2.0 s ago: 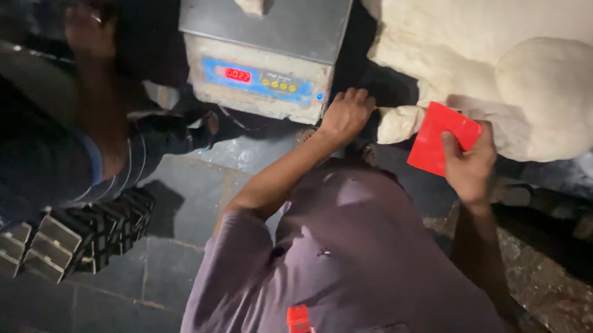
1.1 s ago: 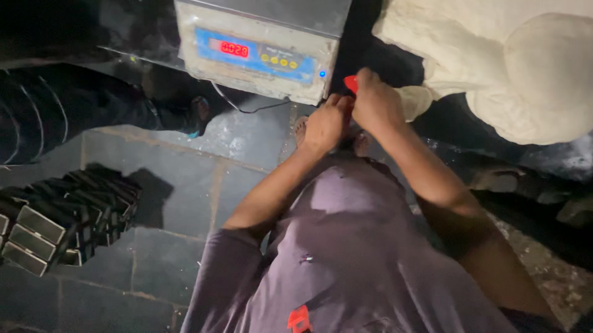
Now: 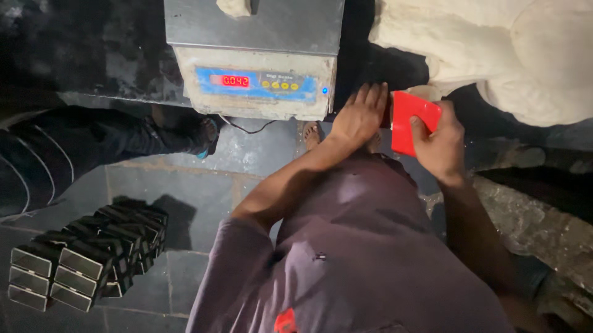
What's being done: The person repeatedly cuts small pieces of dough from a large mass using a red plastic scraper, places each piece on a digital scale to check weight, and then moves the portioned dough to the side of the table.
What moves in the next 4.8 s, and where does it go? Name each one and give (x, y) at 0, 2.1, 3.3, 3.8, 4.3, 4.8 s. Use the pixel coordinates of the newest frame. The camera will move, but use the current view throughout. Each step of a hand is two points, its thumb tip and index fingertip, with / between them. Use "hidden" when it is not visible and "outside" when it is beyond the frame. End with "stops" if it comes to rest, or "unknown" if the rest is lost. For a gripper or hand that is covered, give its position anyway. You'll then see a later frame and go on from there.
red plastic scraper: (413, 123) (465, 107) (431, 74) (377, 112) (385, 106) (434, 111)
lumpy dough portion: hidden hidden (385, 100) (371, 114) (365, 94) (284, 9)
left hand: (376, 109)/(381, 82) (183, 5)/outside (380, 111)/(376, 80) (369, 123)/(363, 112) (356, 107)/(357, 95) (319, 48)/(303, 27)
right hand: (413, 115)/(427, 106) (467, 104)/(481, 95) (432, 70)/(444, 53) (386, 122)/(390, 113) (392, 115)/(396, 102) (439, 101)/(451, 89)

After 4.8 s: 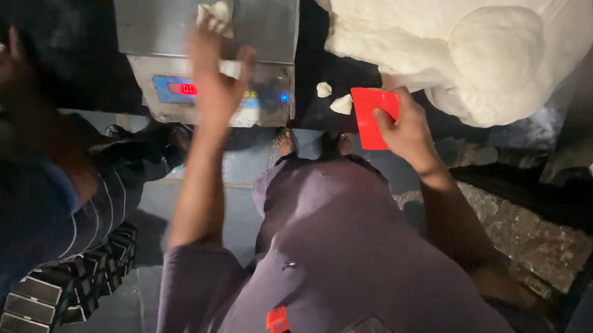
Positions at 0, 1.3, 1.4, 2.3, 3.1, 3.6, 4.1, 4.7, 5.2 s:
red plastic scraper: (373, 117) (351, 119) (341, 116) (358, 98) (381, 106) (375, 110) (388, 112) (389, 115) (383, 122)
lumpy dough portion: (216, 17) (45, 36) stops
wedge-shaped dough piece: (342, 105) (334, 104) (335, 101) (326, 102) (326, 102) (326, 102) (326, 102) (222, 25) (175, 13)
left hand: (257, 56)/(237, 35) (332, 118)/(322, 103) (330, 116)/(322, 106) (293, 90)/(290, 73) (145, 29)/(126, 14) (237, 16)/(226, 4) unknown
right hand: (377, 107)/(387, 96) (355, 118)/(362, 104) (346, 121)/(352, 108) (358, 87)/(371, 62) (380, 96)/(391, 81) (375, 101)/(383, 82) (386, 102)/(400, 88) (389, 107)/(400, 96) (383, 114)/(398, 103)

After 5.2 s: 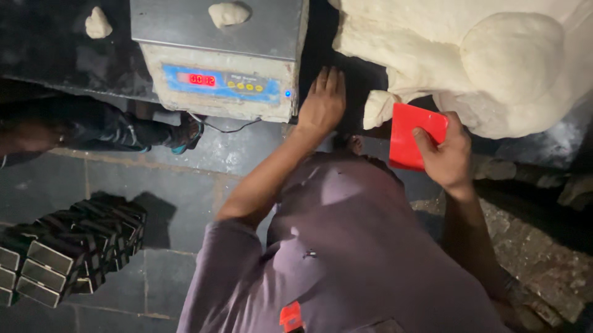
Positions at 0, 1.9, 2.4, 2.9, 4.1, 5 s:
red plastic scraper: (416, 137) (423, 140) (395, 126) (387, 115) (449, 116) (442, 109)
wedge-shaped dough piece: (228, 14) hidden (280, 29) hidden hidden hidden
right hand: (418, 129)/(433, 121) (425, 131)/(439, 124) (403, 133)/(404, 126) (397, 118)/(401, 110) (454, 109)/(463, 94) (449, 105)/(456, 95)

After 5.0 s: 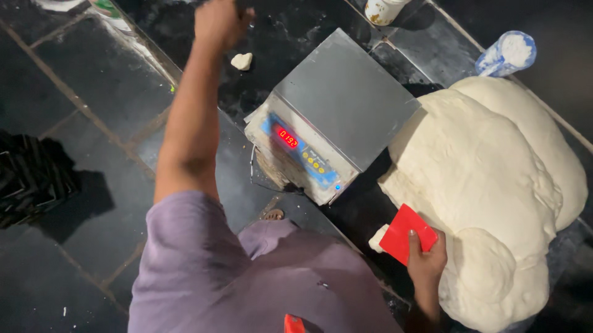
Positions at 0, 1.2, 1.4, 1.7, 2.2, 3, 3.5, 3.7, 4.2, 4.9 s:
red plastic scraper: (407, 235) (433, 266) (431, 258) (406, 240) (427, 237) (372, 171) (402, 208) (397, 223) (347, 216) (344, 203)
thick dough chunk: (379, 239) (398, 232) (377, 196) (369, 191) (381, 202) (361, 191) (361, 174) stops
oval dough portion: hidden hidden hidden hidden hidden hidden (337, 69) (310, 55) stops
left hand: (259, 13)/(245, 12) (381, 227)/(404, 213) (362, 199)/(376, 190) (366, 194)/(365, 176) (377, 205)/(370, 194) (362, 198)/(365, 188) (329, 60)/(328, 47) (281, 5)/outside (294, 28)/(296, 11) (309, 59)/(319, 29)
right hand: (413, 235)/(421, 231) (438, 266)/(448, 268) (437, 259)/(444, 261) (410, 238)/(422, 236) (432, 239)/(441, 240) (374, 180)/(384, 175) (409, 208)/(420, 208) (400, 224)/(409, 225) (352, 220)/(353, 218) (348, 210)/(351, 205)

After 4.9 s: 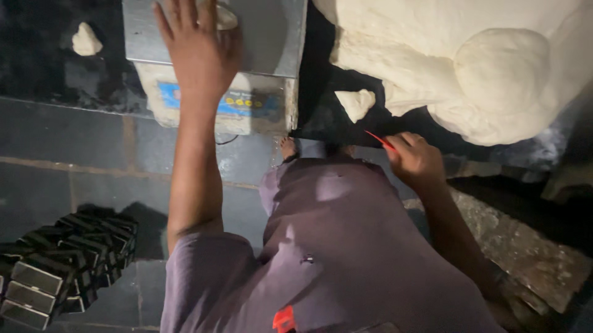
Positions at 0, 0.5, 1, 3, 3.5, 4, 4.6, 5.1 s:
red plastic scraper: (380, 141) (368, 120) (373, 108) (374, 131) (359, 98) (368, 103) (346, 106) (393, 139)
squarish dough portion: hidden hidden hidden hidden hidden (333, 117) (308, 110) (229, 33)
left hand: (232, 31)/outside (363, 130)/(357, 121) (339, 114)/(339, 105) unknown
right hand: (388, 145)/(388, 138) (377, 126)/(375, 116) (374, 104)/(381, 91) (376, 132)/(382, 125) (363, 105)/(367, 95) (369, 98)/(373, 80) (345, 101)/(351, 83) (396, 145)/(403, 139)

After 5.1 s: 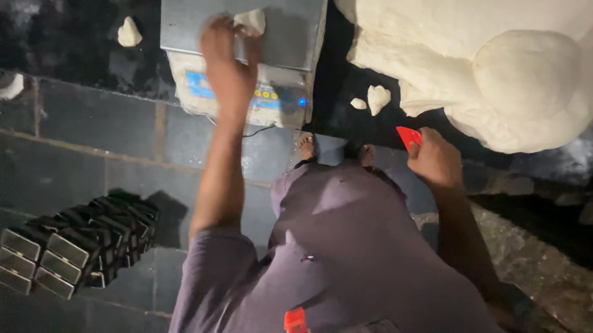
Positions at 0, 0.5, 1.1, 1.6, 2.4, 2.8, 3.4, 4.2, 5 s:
red plastic scraper: (409, 138) (396, 136) (367, 114) (400, 114) (378, 128) (364, 100) (347, 88) (364, 133) (374, 131)
squarish dough portion: (250, 22) (233, 16) (233, 16) (233, 16) (233, 16) (233, 16) (233, 16) (233, 16) outside
left hand: (258, 47)/(246, 34) (347, 113)/(347, 104) (342, 107)/(341, 95) (190, 36)/outside (236, 37)/(225, 10) (359, 105)/(348, 101) (341, 110)/(342, 96) (167, 33)/(161, 9) outside
right hand: (411, 144)/(419, 138) (398, 143)/(406, 137) (368, 111)/(378, 104) (397, 110)/(407, 102) (379, 130)/(389, 125) (368, 107)/(377, 105) (354, 93)/(361, 86) (371, 140)/(379, 140) (379, 137)/(389, 133)

